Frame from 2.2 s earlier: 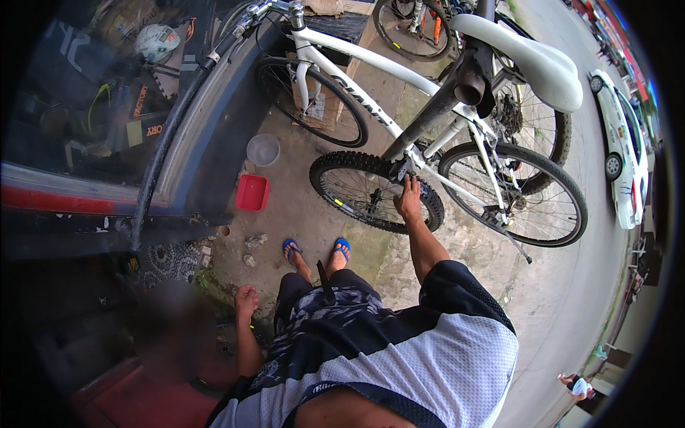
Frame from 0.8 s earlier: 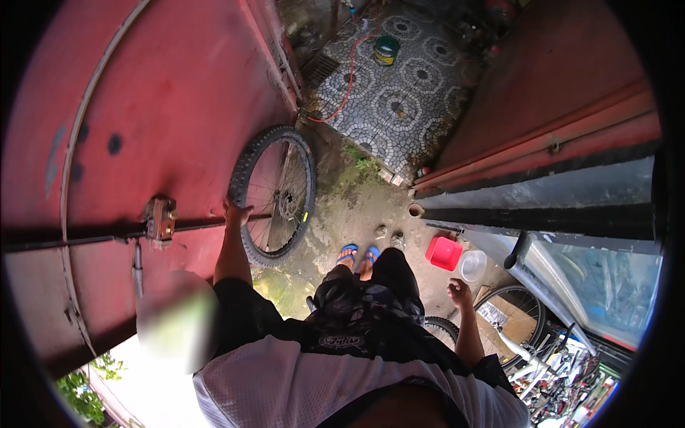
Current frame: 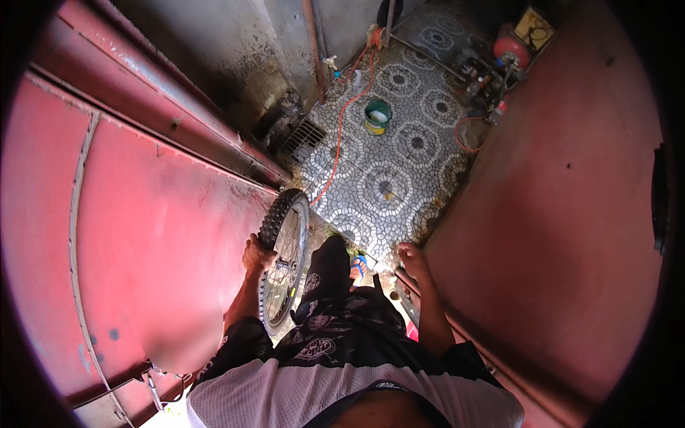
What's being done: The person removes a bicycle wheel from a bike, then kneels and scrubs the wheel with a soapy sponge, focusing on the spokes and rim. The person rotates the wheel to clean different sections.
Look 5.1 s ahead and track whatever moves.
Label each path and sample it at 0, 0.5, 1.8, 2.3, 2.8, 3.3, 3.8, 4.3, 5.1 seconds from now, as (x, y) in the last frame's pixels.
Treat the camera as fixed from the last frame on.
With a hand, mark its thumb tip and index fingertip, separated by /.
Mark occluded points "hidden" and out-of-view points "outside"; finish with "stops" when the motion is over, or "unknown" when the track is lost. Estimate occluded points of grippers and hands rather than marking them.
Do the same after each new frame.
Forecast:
black knobby bicycle wheel with disc rotor: (283, 260) (290, 143) (292, 108) (294, 113) (290, 122) (290, 123) stops
soapy yellowish sponge: hidden hidden hidden hidden hidden (341, 105) (311, 122) (298, 124) (298, 120)
left hand: (274, 254)/(257, 240) (281, 160)/(262, 148) (269, 108)/(250, 105) (266, 99)/(247, 94) (266, 103)/(245, 100) (261, 114)/(238, 119) stops
right hand: (399, 251)/(399, 247) (439, 215)/(440, 215) (395, 127)/(393, 126) (378, 132)/(373, 129) (375, 133)/(373, 124) (346, 105)/(335, 94) (314, 124)/(305, 119) (306, 129)/(302, 125) (307, 127)/(301, 123)

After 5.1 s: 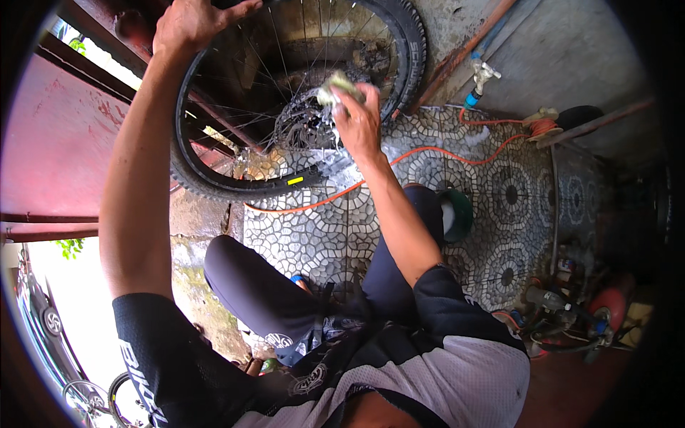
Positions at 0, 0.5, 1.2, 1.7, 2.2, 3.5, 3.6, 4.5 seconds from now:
soapy yellowish sponge: (338, 92) (344, 104) (334, 111) (309, 113) (312, 141) (296, 135) (314, 104) (318, 134)
right hand: (340, 116)/(336, 100) (343, 121)/(353, 104) (334, 120)/(344, 109) (309, 128)/(314, 117) (323, 145)/(323, 133) (297, 138)/(301, 119) (306, 116)/(319, 102) (320, 137)/(328, 119)

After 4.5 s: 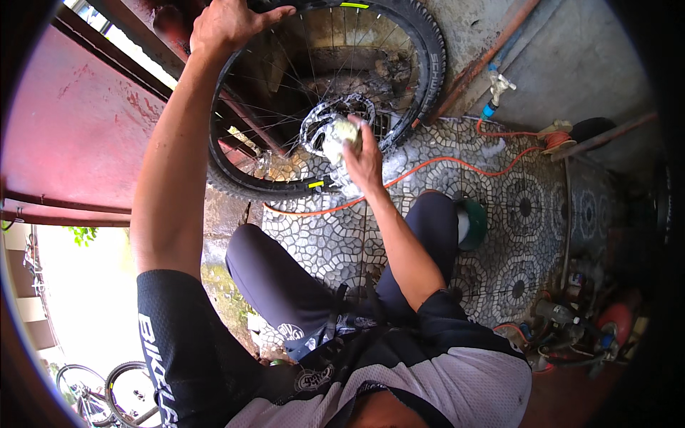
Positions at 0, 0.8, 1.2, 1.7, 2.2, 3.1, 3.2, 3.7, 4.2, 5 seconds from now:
soapy yellowish sponge: (341, 139) (331, 116) (227, 110) (249, 128) (282, 124) (302, 27) (312, 50) (306, 59) (280, 81) (399, 38)
left hand: (292, 13)/outside (291, 15)/outside (297, 13)/outside (293, 8)/outside (293, 6)/outside (296, 15)/outside (296, 16)/outside (297, 10)/outside outside/(249, 0) outside
right hand: (343, 142)/(351, 125) (333, 139)/(344, 108) (242, 119)/(237, 106) (262, 136)/(265, 132) (289, 142)/(292, 136) (313, 42)/(311, 24) (323, 64)/(316, 46) (313, 67)/(316, 52) (303, 89)/(291, 83) (392, 61)/(397, 46)

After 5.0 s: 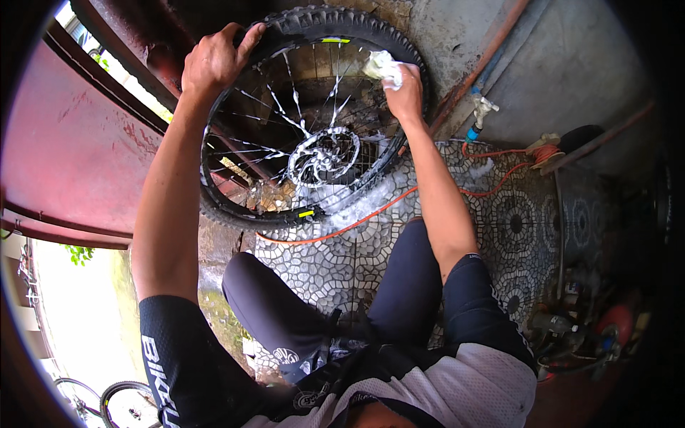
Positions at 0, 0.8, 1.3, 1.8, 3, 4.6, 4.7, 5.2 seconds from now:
black knobby bicycle wheel with disc rotor: (312, 120) (316, 120) (316, 123) (313, 123) (309, 126) (297, 135) (298, 133) (304, 119)
soapy yellowish sponge: (382, 68) (378, 124) (365, 129) (384, 162) (343, 186) (262, 201) (252, 212) (304, 199)
right hand: (376, 91)/(381, 77) (378, 125)/(384, 118) (373, 139)/(373, 128) (371, 167)/(379, 157) (338, 187)/(338, 178) (268, 215)/(269, 196) (259, 220)/(261, 204) (309, 201)/(306, 192)

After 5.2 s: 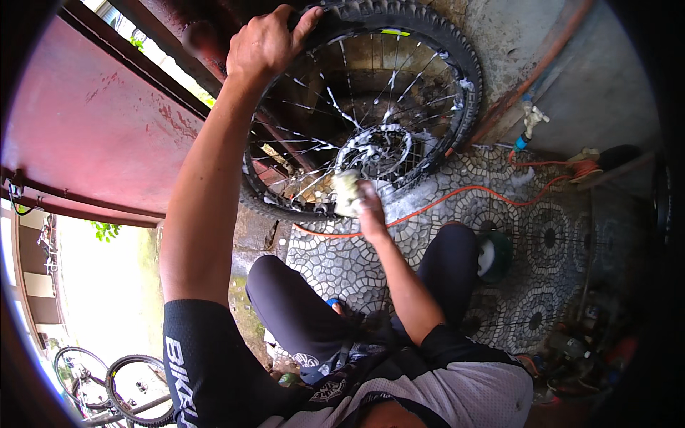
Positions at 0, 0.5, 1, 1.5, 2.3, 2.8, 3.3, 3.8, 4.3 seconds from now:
black knobby bicycle wheel with disc rotor: (358, 112) (362, 110) (356, 110) (358, 109) (362, 109) (369, 113) stops
soapy yellowish sponge: (348, 194) (344, 96) (331, 120) (326, 75) (369, 110) (455, 73) (382, 117) (430, 99) (404, 137)
right hand: (353, 196)/(350, 186) (357, 119)/(354, 99) (334, 136)/(338, 134) (339, 97)/(335, 95) (388, 107)/(383, 102) (441, 84)/(445, 71) (403, 123)/(393, 124) (435, 109)/(444, 90) (414, 153)/(406, 140)

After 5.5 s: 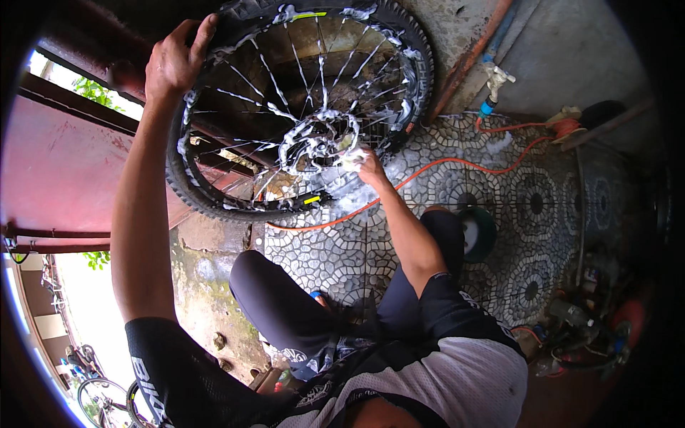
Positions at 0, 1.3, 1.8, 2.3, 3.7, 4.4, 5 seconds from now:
black knobby bicycle wheel with disc rotor: (300, 107) (291, 113) (282, 112) (276, 119) (279, 111) (303, 122) (304, 116)
soapy yellowish sponge: (352, 158) (322, 171) (302, 207) (280, 189) (226, 176) (352, 149) hidden
left hand: (214, 20)/(199, 25) (218, 18)/(201, 30) (217, 13)/(199, 33) (220, 13)/(199, 33) (228, 17)/(206, 26) (209, 16)/(194, 18) (205, 27)/(177, 34)
right hand: (351, 161)/(346, 157) (322, 182)/(325, 171) (303, 205)/(302, 197) (283, 195)/(285, 182) (237, 179)/(229, 172) (372, 172)/(366, 152) (455, 223)/(457, 219)

